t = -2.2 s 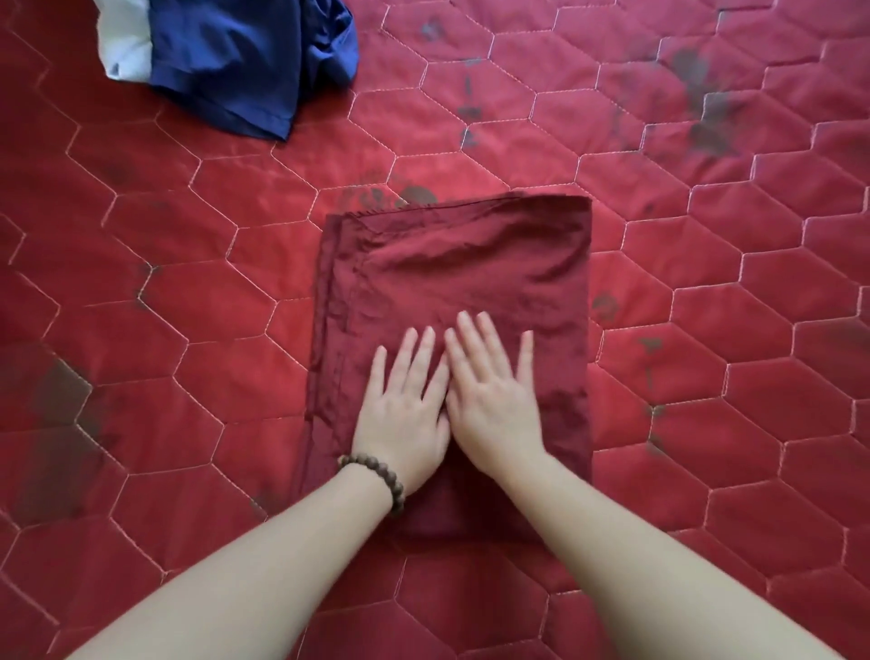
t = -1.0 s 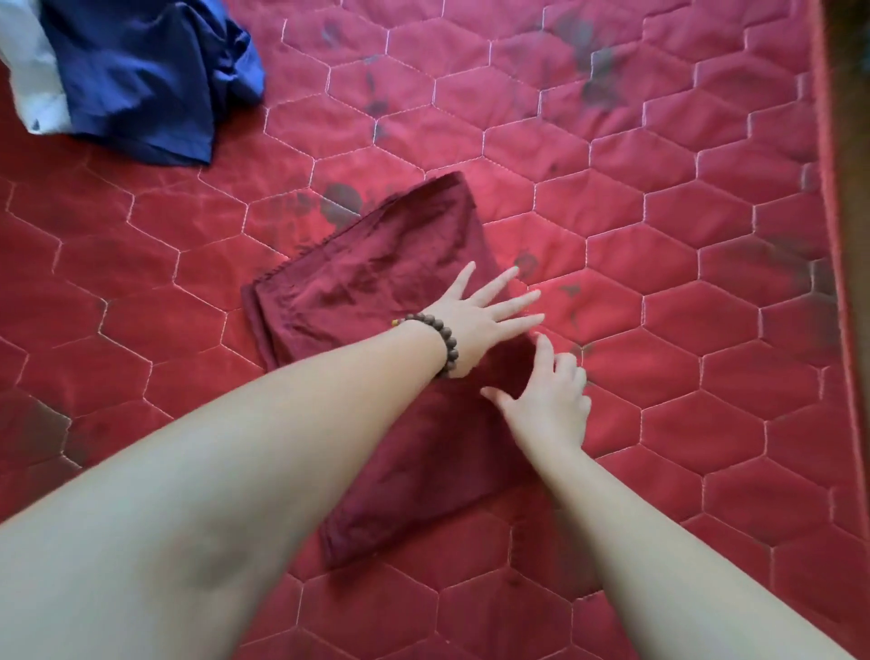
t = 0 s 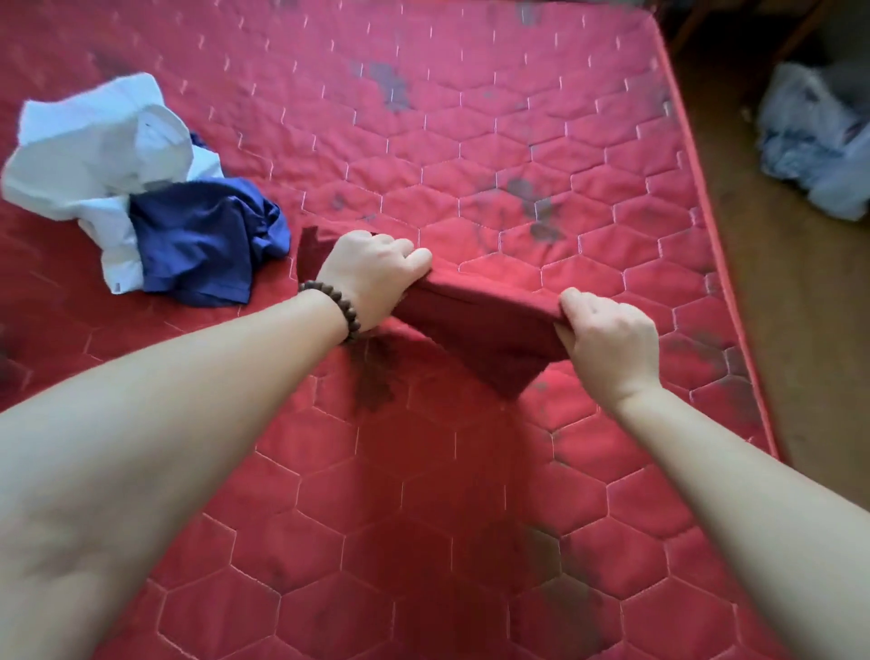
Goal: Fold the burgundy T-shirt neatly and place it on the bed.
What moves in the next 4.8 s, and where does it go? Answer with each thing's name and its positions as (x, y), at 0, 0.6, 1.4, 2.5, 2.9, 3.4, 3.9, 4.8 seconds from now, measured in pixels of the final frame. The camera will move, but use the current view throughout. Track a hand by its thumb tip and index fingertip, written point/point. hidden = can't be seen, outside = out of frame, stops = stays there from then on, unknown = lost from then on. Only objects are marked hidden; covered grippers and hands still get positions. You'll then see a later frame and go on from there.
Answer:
burgundy T-shirt: (462, 316) (429, 404) (405, 447) (391, 461) (390, 463) (386, 469) (388, 470) (373, 425)
left hand: (398, 276)/(405, 267) (344, 457)/(348, 455) (330, 457)/(279, 460) (342, 468)/(325, 428) (367, 533)/(361, 486) (375, 536)/(367, 486) (376, 539)/(375, 490) (300, 446)/(303, 460)
right hand: (564, 317)/(575, 315) (510, 508)/(499, 503) (458, 404)/(464, 354) (432, 433)/(436, 392) (470, 493)/(469, 453) (491, 526)/(506, 539) (444, 550)/(429, 504) (434, 404)/(431, 405)

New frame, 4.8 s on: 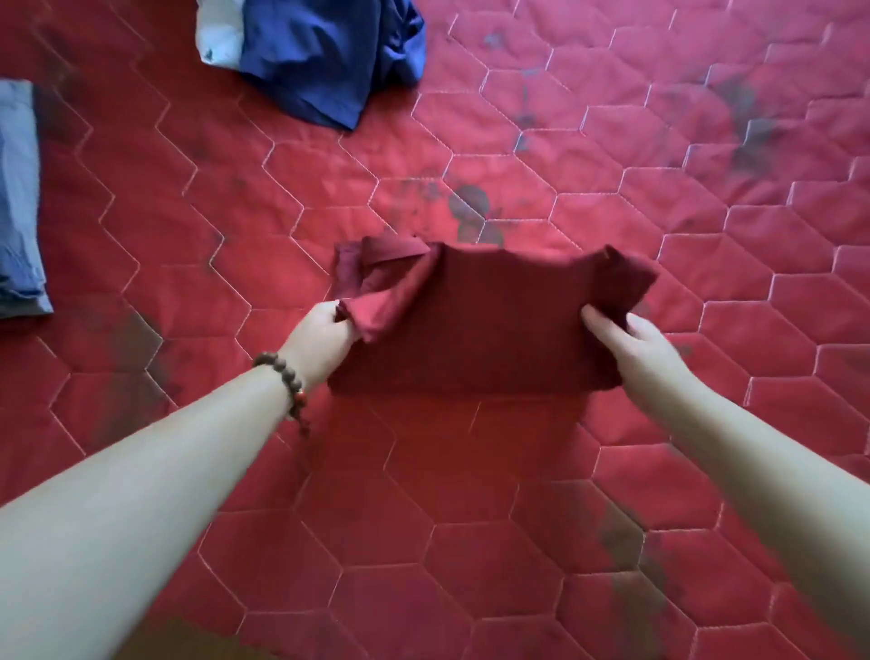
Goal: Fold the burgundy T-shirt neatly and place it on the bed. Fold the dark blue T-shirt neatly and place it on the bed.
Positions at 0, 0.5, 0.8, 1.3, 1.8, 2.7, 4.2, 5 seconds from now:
burgundy T-shirt: (483, 320) (465, 336) (463, 346) (462, 350) (463, 346) (313, 281) (323, 299) (323, 299)
dark blue collared shirt: (330, 52) (330, 52) (330, 52) (330, 52) (330, 52) (330, 52) outside hidden
left hand: (387, 314)/(381, 333) (355, 316)/(358, 342) (343, 315)/(331, 300) (423, 339)/(405, 284) (392, 348)/(375, 300) (179, 246)/(166, 201) outside unknown
right hand: (570, 320)/(561, 322) (554, 334)/(551, 335) (563, 310)/(587, 293) (470, 334)/(474, 288) (518, 344)/(534, 297) (307, 262)/(333, 219) outside unknown

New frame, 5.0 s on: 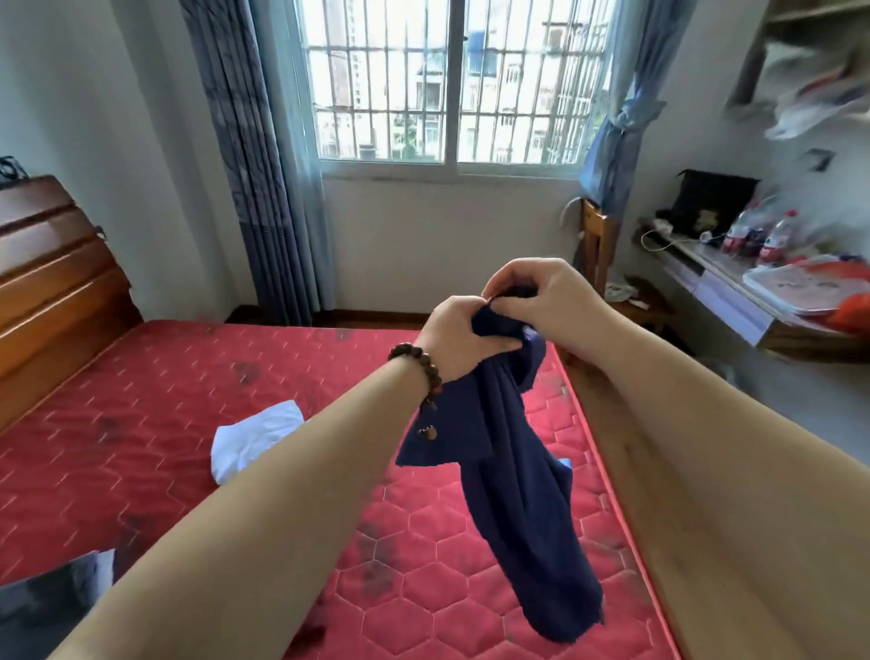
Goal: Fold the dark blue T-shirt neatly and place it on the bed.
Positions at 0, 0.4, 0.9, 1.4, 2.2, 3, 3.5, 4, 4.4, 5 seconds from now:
dark blue collared shirt: (506, 456) (511, 400) (437, 377) (478, 358) (412, 377) (416, 389) (407, 378) (417, 410) (405, 413) (372, 417)
left hand: (517, 343)/(505, 326) (528, 239)/(521, 241) (391, 159)/(402, 192) (422, 153)/(417, 187) (366, 217)/(379, 216) (324, 228)/(332, 207) (312, 159)/(328, 168) (359, 244)/(361, 242) (413, 233)/(402, 241) (422, 238)/(424, 223)
right hand: (495, 307)/(484, 298) (552, 314)/(540, 300) (544, 221)/(533, 235) (533, 153)/(530, 169) (534, 151)/(541, 192) (511, 218)/(487, 205) (507, 178)/(485, 168) (482, 229)/(506, 244) (429, 239)/(447, 234) (429, 206)/(406, 203)

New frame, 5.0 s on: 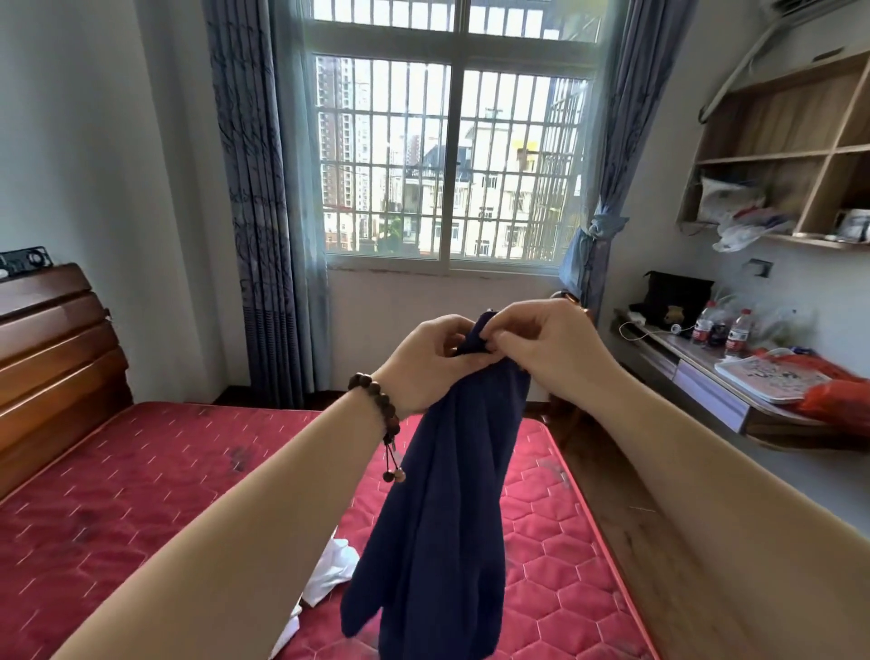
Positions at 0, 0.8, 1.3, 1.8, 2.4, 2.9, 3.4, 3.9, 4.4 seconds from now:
dark blue collared shirt: (442, 510) (456, 495) (465, 492) (478, 486) (505, 503) (566, 658) outside (505, 566) (516, 470)
left hand: (487, 356)/(486, 344) (429, 378)/(428, 383) (452, 395)/(417, 411) (429, 436)/(404, 452) (359, 481)/(340, 486) (342, 567)/(357, 534) outside (375, 474)/(379, 467) (395, 499)/(404, 491)
right hand: (497, 334)/(480, 331) (501, 308)/(490, 300) (544, 288)/(552, 287) (538, 292)/(510, 293) (616, 334)/(587, 334) (802, 460)/(758, 437) (803, 568)/(781, 563) (592, 405)/(581, 399) (614, 451)/(601, 437)

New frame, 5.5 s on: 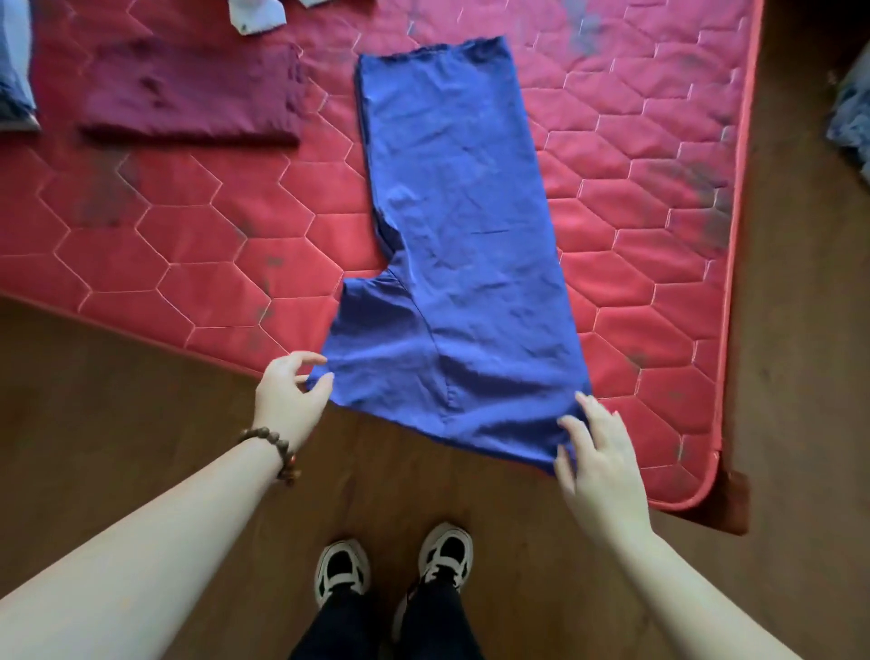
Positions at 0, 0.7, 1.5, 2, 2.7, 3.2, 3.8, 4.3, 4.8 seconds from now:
dark blue collared shirt: (462, 265) (464, 272) (453, 213) (453, 176) (454, 170) (453, 201) (461, 241) (473, 244) (472, 226)
left hand: (330, 379)/(329, 365) (405, 344)/(399, 308) (413, 169)/(402, 136) (376, 86)/(384, 79) (431, 98)/(420, 70) (452, 208)/(443, 182) (430, 294)/(414, 251) (356, 358)/(366, 340) (416, 242)/(411, 244)
right hand: (565, 449)/(563, 424) (508, 368)/(520, 342) (485, 175)/(491, 150) (489, 86)/(487, 70) (475, 74)/(486, 50) (471, 198)/(477, 176) (502, 287)/(518, 254) (385, 392)/(389, 352) (472, 326)/(465, 329)

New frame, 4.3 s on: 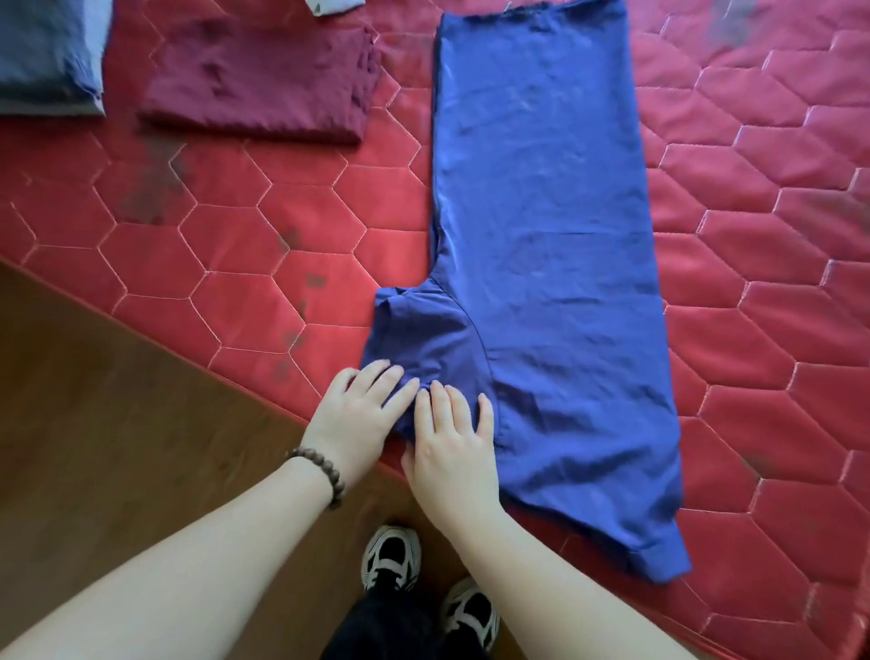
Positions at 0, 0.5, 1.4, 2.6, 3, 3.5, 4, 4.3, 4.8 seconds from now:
dark blue collared shirt: (551, 286) (554, 270) (547, 271) (551, 272) (530, 215) (532, 201) (544, 183) (583, 278) (557, 366)
left hand: (389, 410)/(404, 385) (479, 284)/(473, 286) (506, 353)/(515, 310) (493, 253)/(490, 201) (480, 167)/(469, 131) (462, 40)/(435, 8) (485, 34)/(487, 30) (489, 160)/(492, 153) (450, 421)/(460, 395)
right hand: (418, 453)/(429, 403) (536, 394)/(528, 400) (508, 376)/(533, 335) (551, 288)/(563, 243) (544, 175)/(557, 141) (593, 38)/(620, 49) (645, 4)/(646, 3) (710, 158)/(711, 113) (675, 449)/(655, 409)

